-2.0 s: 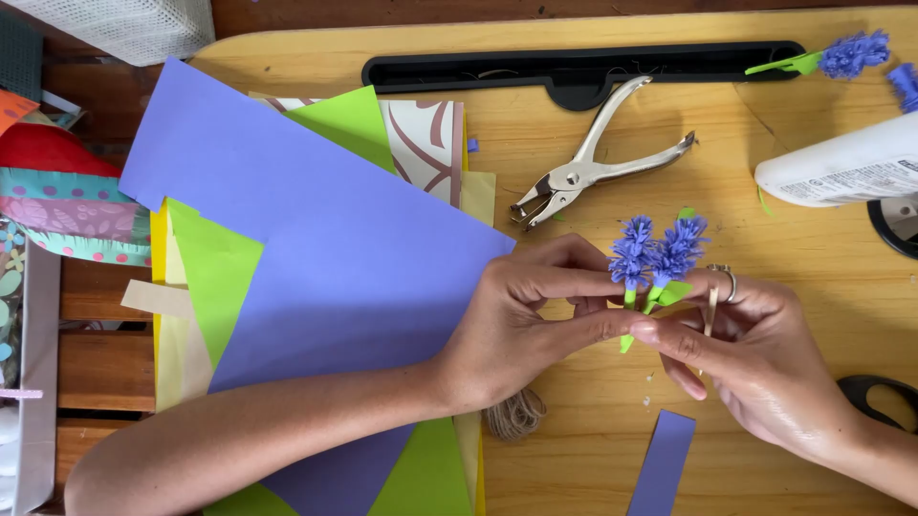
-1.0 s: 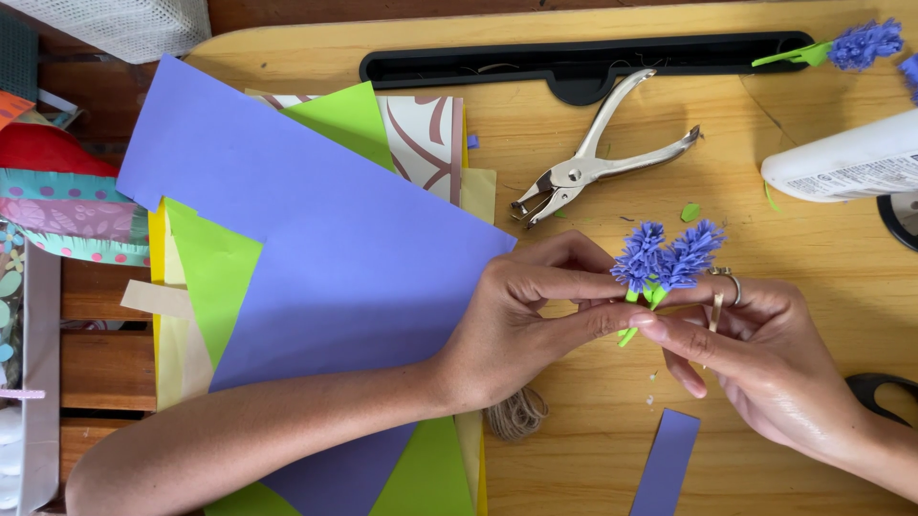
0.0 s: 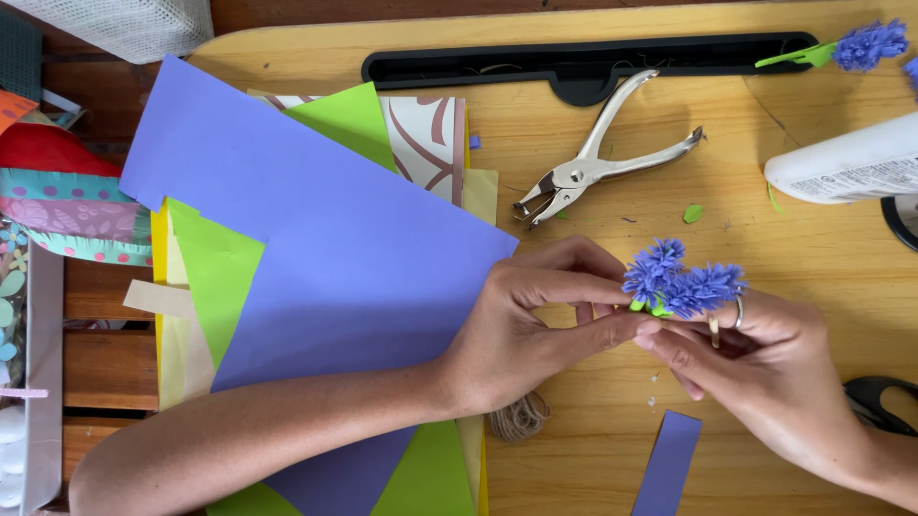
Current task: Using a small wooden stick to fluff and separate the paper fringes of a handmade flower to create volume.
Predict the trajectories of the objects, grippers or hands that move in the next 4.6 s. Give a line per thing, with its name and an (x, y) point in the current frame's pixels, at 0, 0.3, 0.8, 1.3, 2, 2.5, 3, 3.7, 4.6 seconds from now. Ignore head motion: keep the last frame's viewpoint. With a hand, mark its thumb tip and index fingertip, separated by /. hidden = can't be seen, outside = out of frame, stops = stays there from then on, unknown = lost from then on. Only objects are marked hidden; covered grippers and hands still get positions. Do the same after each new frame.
bunch of purple paper flowers with green stems: (671, 290) (631, 249) (657, 273) (666, 288) (667, 287) (666, 284) (671, 297) (664, 281) (650, 257)
small wooden stick: (714, 330) (795, 331) (767, 341) (756, 341) (757, 344) (775, 349) (762, 338) (805, 331) (786, 314)
left hand: (640, 325)/(654, 302) (629, 304)/(630, 285) (637, 322)/(629, 318) (643, 332)/(644, 317) (641, 334)/(647, 315) (639, 332)/(640, 314) (642, 343)/(643, 321) (640, 336)/(640, 318) (634, 313)/(628, 305)
right hand: (651, 345)/(647, 345) (827, 296)/(737, 287) (820, 374)/(759, 336) (798, 362)/(732, 335) (810, 386)/(745, 338) (868, 404)/(802, 367) (844, 389)/(775, 355) (891, 386)/(835, 349) (880, 368)/(812, 326)

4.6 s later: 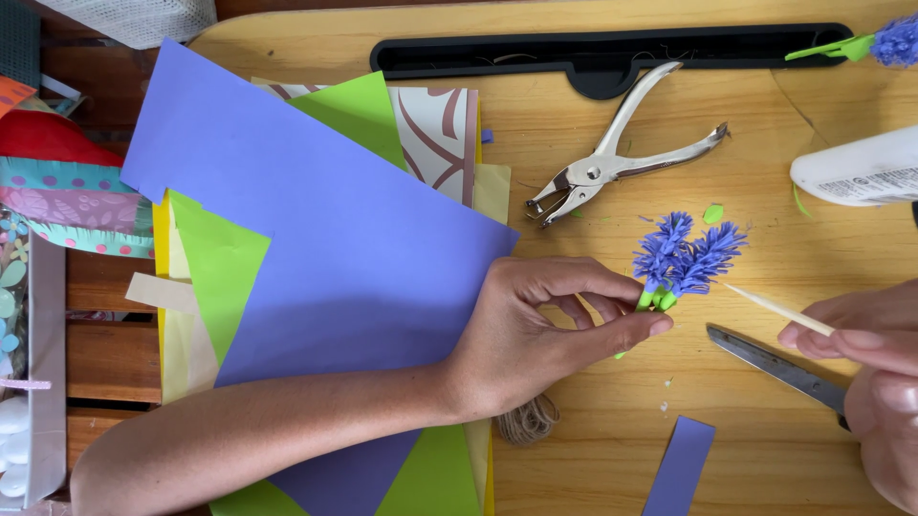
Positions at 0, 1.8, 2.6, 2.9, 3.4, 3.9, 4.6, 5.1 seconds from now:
bunch of purple paper flowers with green stems: (677, 267) (699, 365) (732, 416) (735, 413) (735, 413) (734, 405) (731, 409) (730, 394)
small wooden stick: (815, 325) (847, 469) (917, 395) (917, 394) (907, 377) (890, 338) (884, 377) (909, 379)
left hand: (659, 326)/(652, 317) (633, 392)/(641, 377) (642, 399)/(659, 391) (647, 397)/(659, 385) (649, 398)/(661, 386) (650, 398)/(658, 383) (646, 392)/(659, 385) (653, 392)/(657, 371)
right hand: (916, 387)/(843, 339) (896, 514)/(858, 424) outside/(892, 403) outside/(891, 403) outside/(881, 382) outside/(876, 337) outside/(867, 385) outside/(886, 389)

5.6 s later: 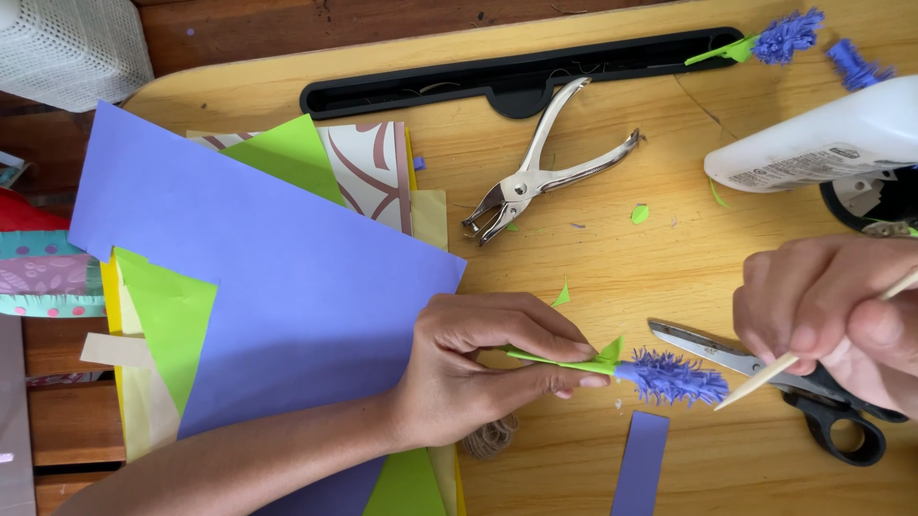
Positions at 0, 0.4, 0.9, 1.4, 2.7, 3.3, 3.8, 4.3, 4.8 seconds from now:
bunch of purple paper flowers with green stems: (650, 373) (628, 352) (610, 282) (607, 286) (604, 302) stops
small wooden stick: (808, 347) (816, 338) (791, 293) (744, 280) (729, 291) (742, 299) (712, 302) (738, 294) (699, 296)
left hand: (591, 391)/(587, 365) (582, 363)/(582, 360) (559, 298)/(597, 324) (557, 313)/(579, 301) (570, 329)/(593, 316) (572, 334)/(590, 321) (575, 330)/(601, 318) (570, 325)/(604, 325) (573, 329)/(615, 326)
right hand: (863, 313)/(800, 355) (829, 330)/(848, 333) (877, 249)/(820, 284) (774, 290)/(757, 267) (742, 295)/(724, 273) (781, 297)/(762, 283) (738, 309)/(716, 293) (777, 305)/(762, 286) (717, 317)/(700, 281)

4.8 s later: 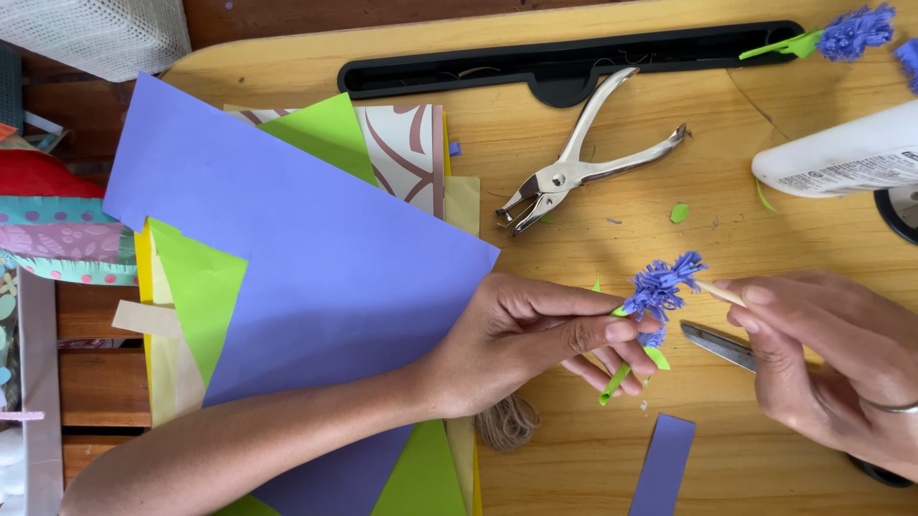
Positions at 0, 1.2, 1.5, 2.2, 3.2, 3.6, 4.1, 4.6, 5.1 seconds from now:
small wooden stick: (749, 304) (757, 317) (778, 307) (769, 339) (761, 338) (776, 335) (757, 342) (763, 334) (760, 322)
left hand: (619, 330)/(661, 330) (619, 336)/(664, 334) (618, 335)/(661, 339) (615, 337)/(660, 335) (605, 334)/(634, 312) (612, 334)/(628, 322) (607, 335)/(627, 321) (607, 335)/(627, 316) (610, 317)/(635, 309)
right hand: (766, 327)/(754, 289) (793, 323)/(780, 309) (810, 313)/(791, 298) (785, 360)/(799, 339) (790, 340)/(796, 336) (812, 345)/(809, 328) (774, 348)/(781, 336) (796, 339)/(787, 328) (796, 341)/(783, 320)

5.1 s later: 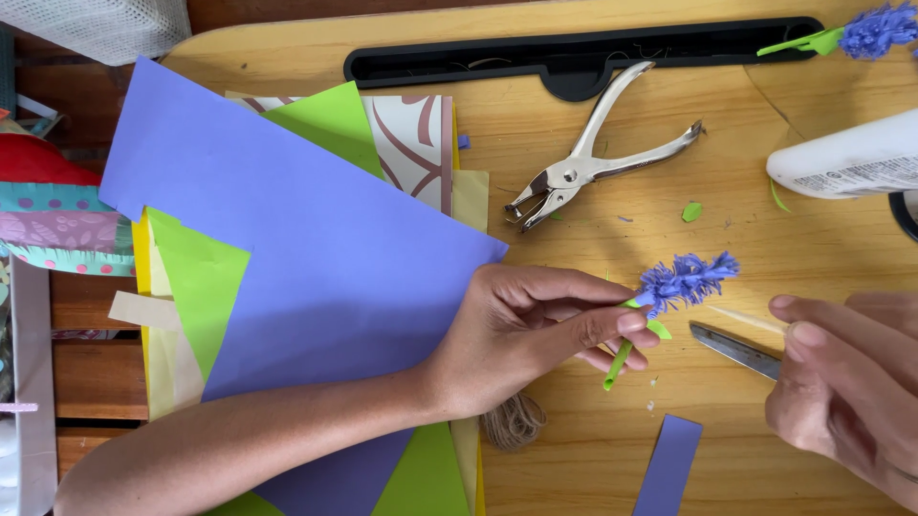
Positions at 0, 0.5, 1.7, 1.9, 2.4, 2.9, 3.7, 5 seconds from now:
bunch of purple paper flowers with green stems: (667, 292) (665, 285) (666, 291) (668, 288) (666, 281) (671, 291) (661, 272) (671, 289)
small wooden stick: (775, 328) (770, 325) (747, 315) (747, 314) (754, 315) (752, 315) (776, 329) (745, 314)
left hand: (626, 322)/(650, 314) (623, 320)/(648, 313) (625, 323)/(652, 316) (626, 322)/(649, 313) (622, 317)/(648, 309) (626, 322)/(649, 313) (620, 309)/(649, 301) (615, 306)/(665, 321)
right hand: (811, 348)/(800, 327) (800, 347)/(795, 326) (768, 341)/(764, 300) (767, 335)/(754, 286) (783, 333)/(770, 292) (773, 334)/(756, 291) (800, 345)/(787, 304) (772, 328)/(757, 288)

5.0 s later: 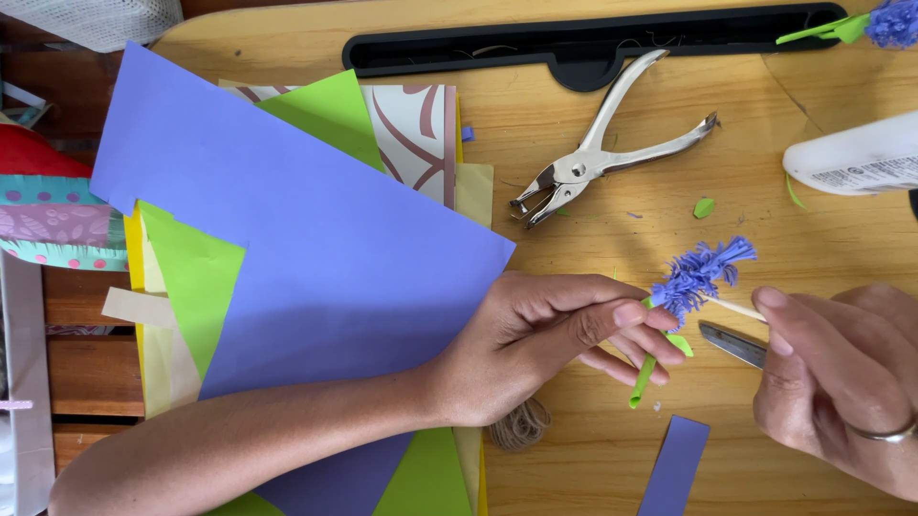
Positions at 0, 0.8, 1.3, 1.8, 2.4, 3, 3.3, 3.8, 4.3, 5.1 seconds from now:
bunch of purple paper flowers with green stems: (683, 291) (684, 290) (690, 297) (695, 302) (691, 298) (696, 306) (702, 316) (702, 312) (677, 304) (687, 321)
small wooden stick: (757, 315) (757, 316) (755, 319) (757, 325) (758, 334) (773, 333) (758, 334) (759, 331) (759, 330) (779, 343)
left hand: (624, 308)/(676, 323) (631, 311)/(681, 336) (630, 318)/(684, 344) (635, 324)/(687, 343) (628, 317)/(681, 336) (633, 327)/(690, 348) (638, 331)/(691, 357) (644, 335)/(692, 354) (641, 355)/(685, 343) (642, 367)/(680, 349)
right hand: (784, 330)/(771, 289) (781, 337)/(771, 287) (774, 344)/(767, 288) (773, 343)/(765, 288) (783, 351)/(775, 307) (798, 350)/(787, 305) (782, 354)/(768, 313) (791, 346)/(778, 308) (791, 351)/(788, 320) (811, 367)/(801, 321)

